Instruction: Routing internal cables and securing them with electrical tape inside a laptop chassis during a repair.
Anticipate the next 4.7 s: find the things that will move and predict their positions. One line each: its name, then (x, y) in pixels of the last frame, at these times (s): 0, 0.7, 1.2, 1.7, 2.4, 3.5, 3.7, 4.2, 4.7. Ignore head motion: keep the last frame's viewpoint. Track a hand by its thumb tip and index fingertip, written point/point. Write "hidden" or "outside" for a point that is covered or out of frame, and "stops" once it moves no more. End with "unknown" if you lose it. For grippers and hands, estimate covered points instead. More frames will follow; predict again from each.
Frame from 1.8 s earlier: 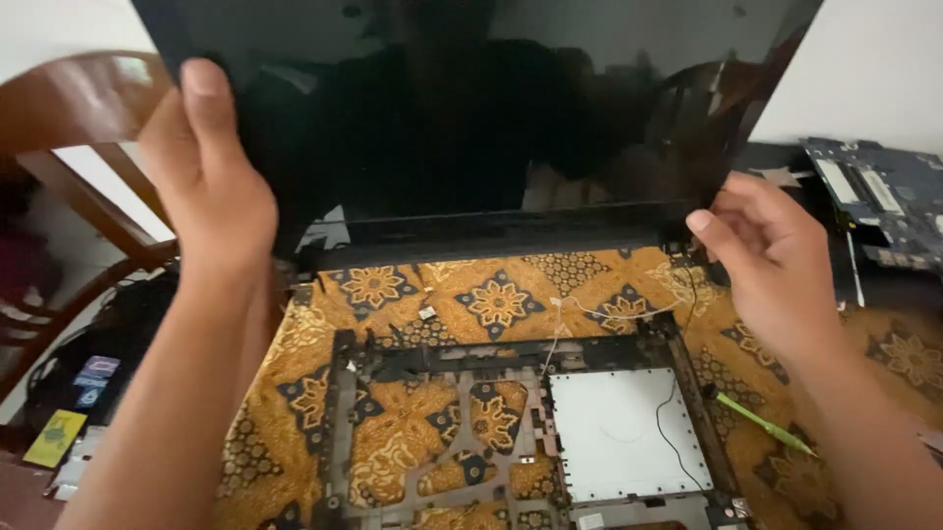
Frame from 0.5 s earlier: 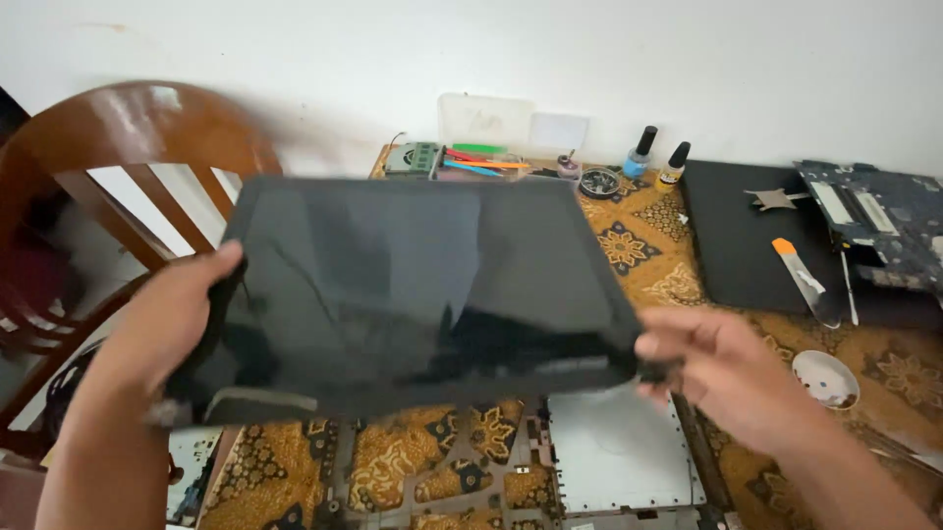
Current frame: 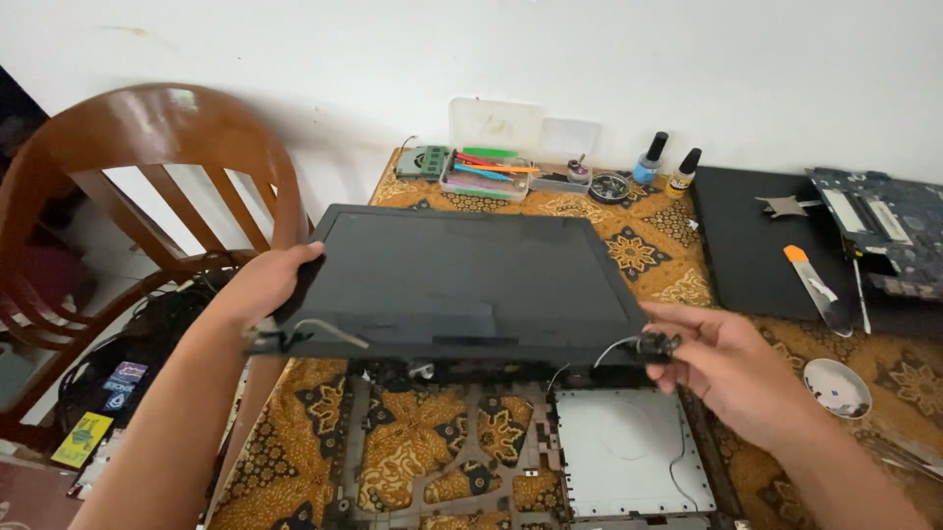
black laptop display assembly: (460, 280) (488, 267) (487, 259) stops
laptop bottom chassis with metal plate: (530, 459) (530, 459) (530, 459) (530, 459) (525, 459) (545, 485) stops
thin light gray antenna cable: (601, 358) (595, 348) (590, 350) (587, 353) (583, 356) (570, 390) (569, 382) (567, 407) (578, 405)
left hand: (288, 267)/(319, 246) (353, 247)/(348, 247) (336, 257)/(348, 237) (340, 246)/(339, 238) (526, 512)/(491, 438) (549, 498)/(507, 500) (566, 508)/(510, 492) (570, 512)/(527, 490) (559, 474)/(524, 507)
right hand: (666, 351)/(640, 305) (672, 340)/(653, 306) (657, 354)/(655, 330) (649, 356)/(652, 333) (675, 366)/(659, 339) (584, 373)/(596, 379) (586, 369)/(597, 379) (549, 419)/(567, 418) (562, 420)/(588, 434)

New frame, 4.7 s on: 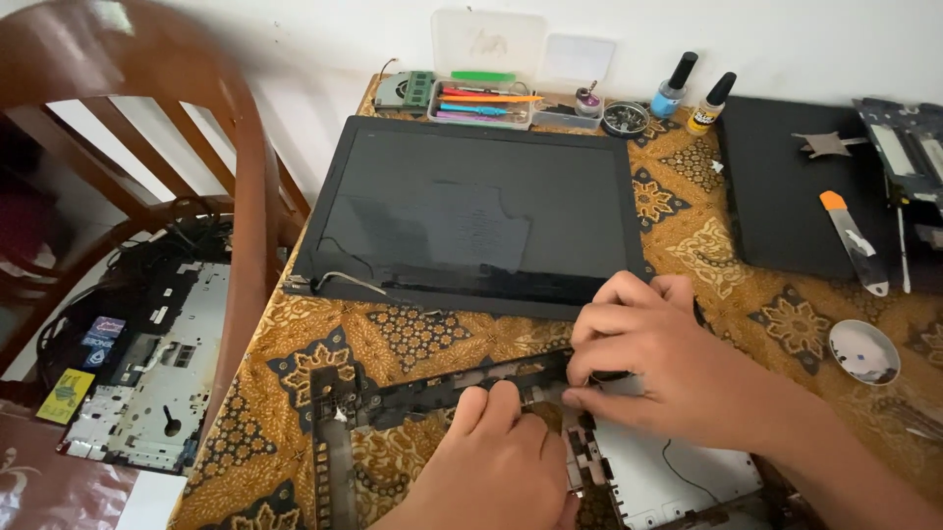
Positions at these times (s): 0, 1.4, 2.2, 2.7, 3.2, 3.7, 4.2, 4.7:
thin light gray antenna cable: (585, 383) (589, 288) (714, 337) (719, 351) (708, 347) (712, 368) (724, 363) (694, 353)
small strip of black electrical tape: hidden hidden (614, 390) (615, 423) (619, 438) (607, 440) (618, 438) (617, 444)
left hand: (561, 450)/(522, 484) (569, 491)/(529, 453) (598, 394)/(611, 384) (594, 394)/(606, 411) (594, 393)/(612, 420) (612, 444)/(618, 434) (606, 428)/(599, 429) (608, 415)/(626, 390)
right hand: (566, 398)/(595, 411) (628, 321)/(619, 324) (682, 402)/(671, 407) (652, 439)/(641, 449) (670, 491)/(642, 437) (632, 457)/(629, 424) (660, 485)/(645, 427) (639, 435)/(630, 442)

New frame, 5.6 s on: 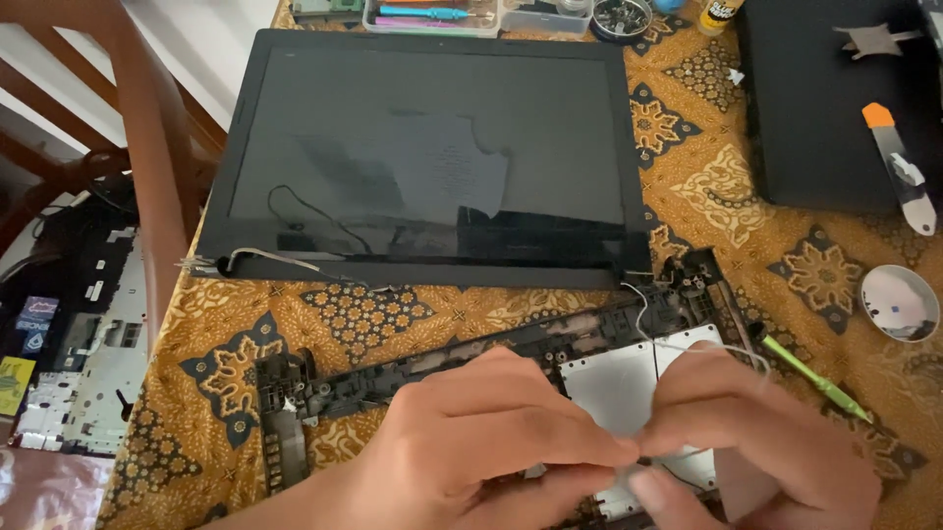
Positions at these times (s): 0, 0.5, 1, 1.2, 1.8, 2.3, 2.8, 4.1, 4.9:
thin light gray antenna cable: (744, 353) (740, 360) (737, 345) (719, 349) (656, 372) (588, 356) (613, 393) (632, 424) (626, 410)
small strip of black electrical tape: (642, 461) (619, 457) (636, 472) (634, 477) (625, 501) (589, 463) (586, 471) (637, 406) (612, 407)
left hand: (604, 468)/(625, 448) (596, 457)/(593, 451) (594, 452)/(629, 448) (597, 452)/(628, 458) (582, 472)/(628, 442) (579, 437)/(584, 441) (574, 439)/(568, 446) (591, 437)/(617, 393) (586, 420)/(592, 413)
right hand: (635, 447)/(617, 432) (630, 455)/(627, 441) (652, 456)/(638, 461) (656, 464)/(626, 464) (694, 470)/(606, 467) (622, 484)/(582, 452) (615, 471)/(602, 454) (678, 402)/(654, 399) (640, 455)/(615, 414)

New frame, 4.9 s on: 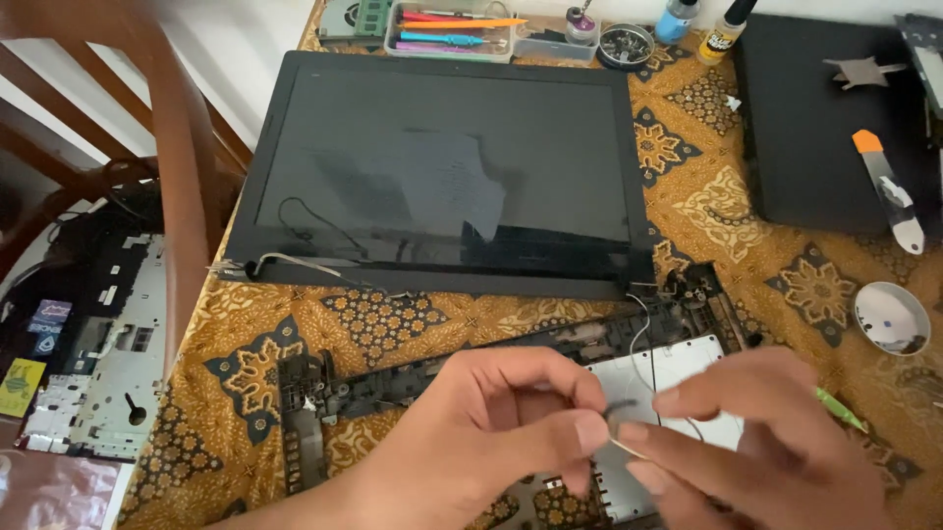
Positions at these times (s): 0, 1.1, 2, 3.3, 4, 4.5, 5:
thin light gray antenna cable: (634, 412) (605, 432) (621, 436) (636, 390) (630, 397) (629, 392) (634, 386)
small strip of black electrical tape: (622, 408) (581, 394) (584, 400) (616, 429) (610, 442) (609, 432) (613, 447)
left hand: (598, 420)/(602, 414) (570, 411)/(563, 391) (591, 419)/(578, 397) (596, 430)/(601, 433) (594, 446)/(613, 437) (585, 424)/(607, 425) (588, 437)/(606, 441)
right hand: (646, 458)/(623, 418) (625, 427)/(590, 426) (642, 444)/(630, 423) (614, 442)/(597, 401) (624, 443)/(603, 452) (618, 435)/(608, 450) (632, 463)/(628, 464)

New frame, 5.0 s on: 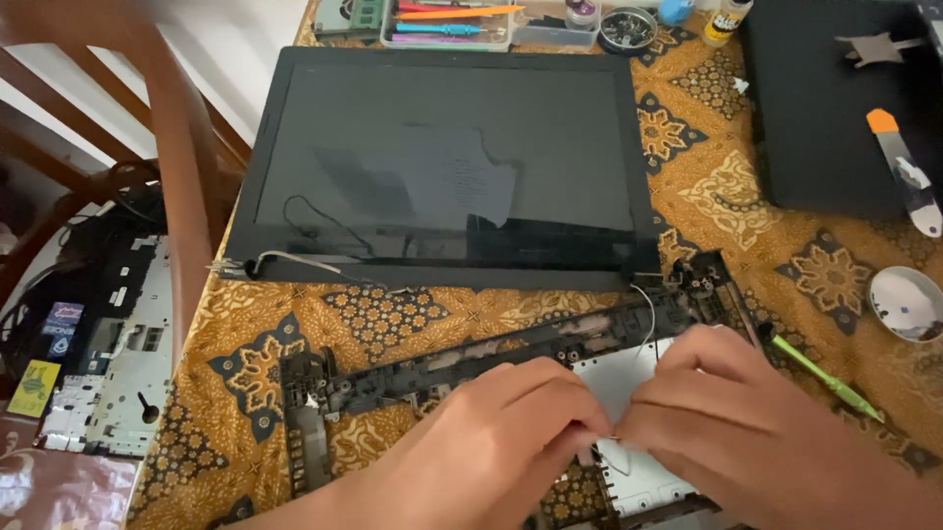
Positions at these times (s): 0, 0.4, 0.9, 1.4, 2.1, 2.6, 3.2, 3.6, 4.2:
thin light gray antenna cable: (634, 375) (625, 436) (627, 398) (622, 390) (609, 384) (614, 388) (615, 381) (618, 382) (575, 374)
small strip of black electrical tape: (613, 437) (610, 431) (622, 441) (621, 443) (621, 452) (627, 445) (635, 453) (634, 459) (624, 443)
left hand: (585, 427)/(604, 431) (593, 430)/(608, 433) (597, 444)/(612, 438) (587, 437)/(607, 435) (604, 453)/(596, 476) (606, 439)/(607, 446) (612, 437)/(598, 462) (612, 451)/(611, 460) (606, 491)/(608, 445)
right hand: (634, 453)/(630, 454) (645, 432)/(607, 422) (647, 439)/(627, 440) (648, 460)/(638, 442) (657, 495)/(618, 444) (657, 459)/(630, 441) (646, 462)/(636, 428) (648, 464)/(635, 449) (640, 455)/(626, 439)

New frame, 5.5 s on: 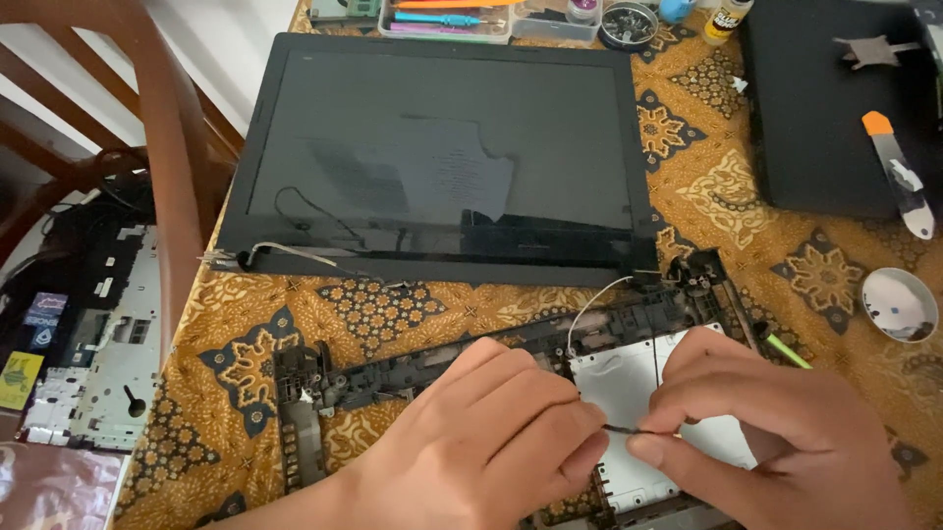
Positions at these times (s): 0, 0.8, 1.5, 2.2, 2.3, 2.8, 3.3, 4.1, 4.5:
thin light gray antenna cable: (578, 361) (574, 359) (570, 359) (574, 364) (570, 361) (566, 364) (547, 336) (593, 325) (613, 315)
small strip of black electrical tape: (620, 430) (620, 431) (615, 431) (614, 431) (613, 430) (611, 433) (609, 410) stops
left hand: (606, 434)/(593, 425) (587, 422)/(589, 424) (579, 421)/(587, 427) (597, 435)/(600, 424) (595, 432)/(596, 423) (606, 434)/(595, 429) (600, 417)/(590, 416) (578, 416)/(590, 414) (590, 405)/(584, 422)
right hand: (647, 440)/(631, 423) (642, 445)/(628, 422) (623, 442)/(598, 406) (640, 453)/(606, 415) (639, 446)/(605, 419) (637, 435)/(613, 415) (628, 420)/(611, 410) (642, 422)/(648, 412) (659, 421)/(647, 416)

